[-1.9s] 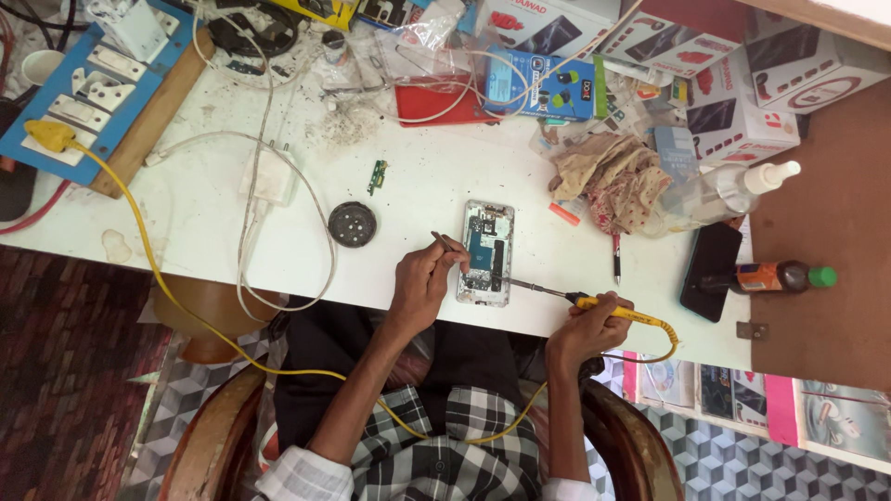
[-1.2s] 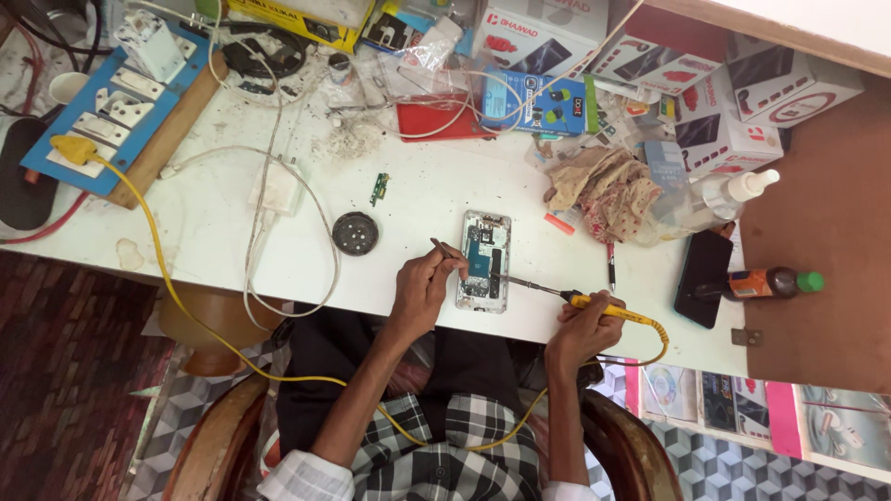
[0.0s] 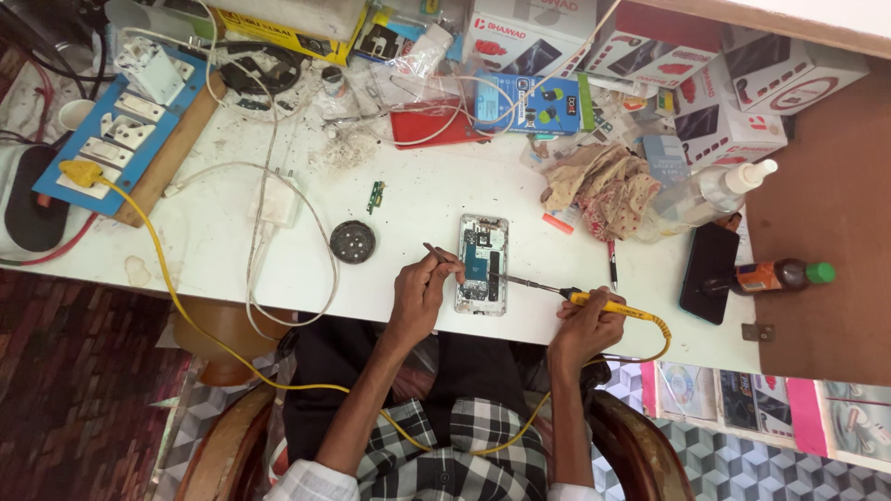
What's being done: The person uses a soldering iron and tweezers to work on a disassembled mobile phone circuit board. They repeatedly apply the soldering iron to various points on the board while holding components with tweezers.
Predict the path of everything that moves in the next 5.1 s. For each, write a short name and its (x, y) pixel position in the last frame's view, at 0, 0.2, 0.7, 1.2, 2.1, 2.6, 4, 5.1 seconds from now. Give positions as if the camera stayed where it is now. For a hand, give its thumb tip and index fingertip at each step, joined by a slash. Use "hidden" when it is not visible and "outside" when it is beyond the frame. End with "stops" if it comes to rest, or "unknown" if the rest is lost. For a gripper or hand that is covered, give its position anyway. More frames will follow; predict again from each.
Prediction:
right hand: (606, 291)/(590, 292) (606, 289)/(590, 293) (596, 305)/(584, 309) (598, 300)/(584, 306) (622, 284)/(598, 293) (603, 287)/(589, 291) (606, 286)/(589, 288) (601, 284)/(580, 286)

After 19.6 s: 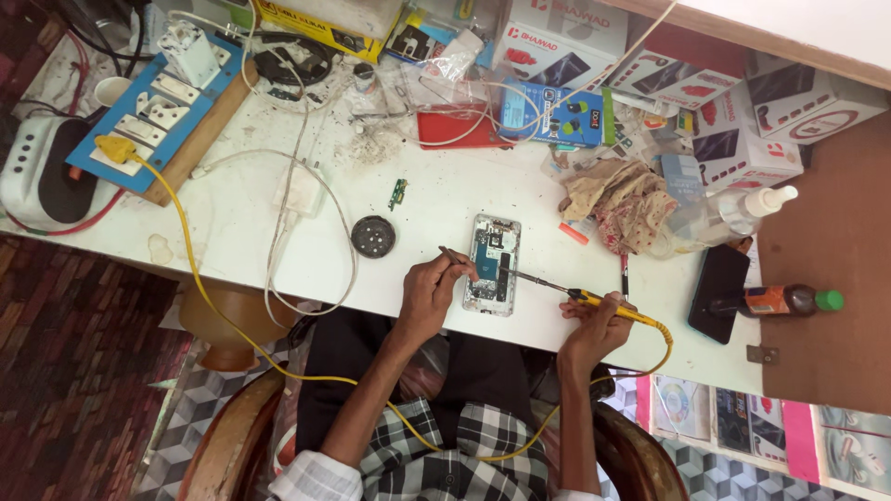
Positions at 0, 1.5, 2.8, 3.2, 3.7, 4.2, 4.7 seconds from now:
yellow soldering iron: (588, 298) (585, 305) (575, 333) (573, 328) (573, 326) (604, 296) (589, 294)
right hand: (618, 294)/(602, 300) (616, 297)/(602, 303) (602, 333)/(591, 338) (598, 331)/(588, 336) (600, 327)/(581, 329) (639, 296)/(612, 295) (619, 289)/(600, 292)

